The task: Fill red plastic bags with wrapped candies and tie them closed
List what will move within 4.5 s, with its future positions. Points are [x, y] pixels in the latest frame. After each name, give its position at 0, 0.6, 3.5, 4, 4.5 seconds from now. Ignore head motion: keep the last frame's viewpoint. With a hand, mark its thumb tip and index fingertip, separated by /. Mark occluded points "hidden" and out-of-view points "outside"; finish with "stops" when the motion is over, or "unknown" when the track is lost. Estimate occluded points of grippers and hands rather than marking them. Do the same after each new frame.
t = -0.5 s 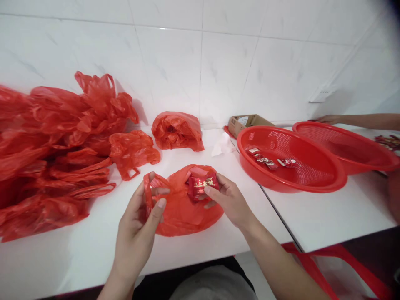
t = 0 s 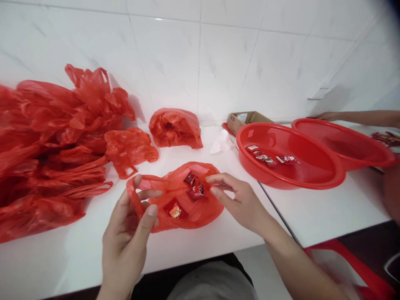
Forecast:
red plastic bag: [181, 200] [183, 203] [171, 170] [175, 206] [167, 199]
left hand: [155, 202]/[144, 181] [162, 223]/[156, 202] unknown
right hand: [214, 190]/[207, 183] [198, 200]/[194, 183] [237, 66]/[227, 76] [170, 115]/[150, 108] [183, 150]/[173, 145]

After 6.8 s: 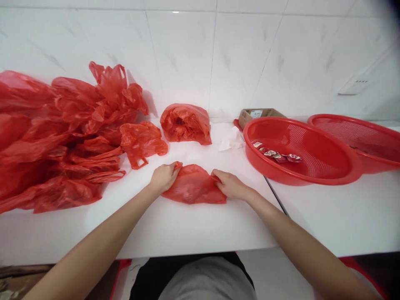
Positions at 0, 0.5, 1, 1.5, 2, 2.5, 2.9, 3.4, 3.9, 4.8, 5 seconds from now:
red plastic bag: [194, 186] [195, 186] [197, 189] [199, 190] [191, 187] [167, 175] [171, 182] [191, 188] [197, 185] [203, 183] [200, 182]
left hand: [179, 166]/[179, 169] [181, 169]/[184, 165] [187, 169]/[193, 166] [189, 172]/[193, 170] [170, 165]/[171, 166] [152, 156]/[146, 148] [171, 169]/[169, 169] [189, 168]/[188, 178] [182, 173]/[182, 174] [185, 179]/[179, 187] [186, 178]/[185, 164]
right hand: [218, 183]/[214, 183] [218, 183]/[210, 182] [203, 179]/[206, 170] [208, 180]/[206, 181] [209, 176]/[212, 174] [221, 171]/[220, 174] [217, 175]/[218, 180] [206, 171]/[207, 173] [213, 170]/[215, 172] [240, 155]/[238, 156] [221, 162]/[224, 148]

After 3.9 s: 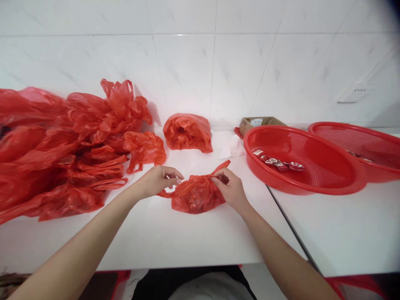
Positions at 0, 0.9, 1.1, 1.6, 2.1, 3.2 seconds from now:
red plastic bag: [197, 194] [203, 192] [200, 190] [199, 197] [200, 197] [186, 195]
left hand: [182, 182]/[183, 182] [186, 188]/[179, 195] [186, 187]/[185, 173] [189, 186]/[195, 178] [194, 179]/[191, 184] [187, 169]/[183, 168]
right hand: [213, 178]/[215, 181] [240, 163]/[238, 165] [221, 170]/[224, 157] [217, 176]/[213, 175] [221, 170]/[220, 178] [205, 185]/[200, 193]

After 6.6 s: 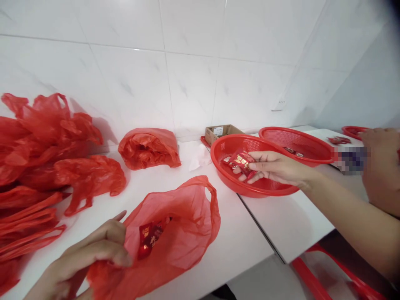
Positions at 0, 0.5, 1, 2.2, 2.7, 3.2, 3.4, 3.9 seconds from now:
red plastic bag: hidden [160, 240] [119, 264] [94, 272] [129, 253] [132, 258] [138, 251] [148, 218]
handful of red wrapped candies: [241, 163] [154, 242] hidden hidden hidden hidden hidden hidden
right hand: [250, 163]/[237, 163] [178, 208]/[173, 193] [207, 149]/[204, 142] [116, 183]/[112, 175] [134, 182]/[124, 185] [137, 213]/[148, 206] [162, 183]/[157, 185] [174, 174]/[170, 176]

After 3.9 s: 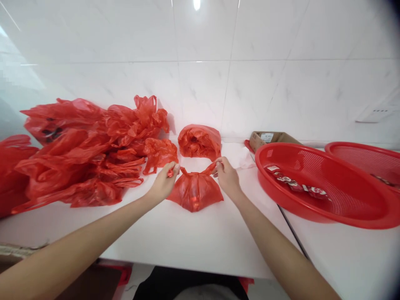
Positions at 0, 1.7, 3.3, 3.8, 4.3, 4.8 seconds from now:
red plastic bag: [195, 191] [201, 183] [93, 211] [95, 203] [95, 202] [87, 184]
left hand: [181, 166]/[180, 177] [181, 181]/[179, 177] [84, 205]/[89, 201] [89, 203]/[99, 196] [86, 202]/[92, 197] [63, 191]/[72, 190]
right hand: [220, 164]/[215, 165] [225, 168]/[227, 167] [223, 167]/[225, 167] [221, 171]/[221, 169] [220, 173]/[220, 170] [200, 178]/[202, 174]

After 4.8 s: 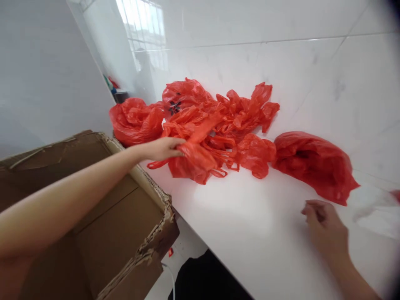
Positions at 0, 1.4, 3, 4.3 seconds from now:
red plastic bag: [198, 157] [109, 176] hidden hidden
tied red plastic bag: [186, 171] [186, 171] [114, 185] hidden
tied red plastic bag: hidden [195, 154] [195, 154] [162, 150]
right hand: [303, 208]/[305, 204] [169, 257]/[167, 248] [169, 254]/[167, 246] [165, 261]/[166, 247]

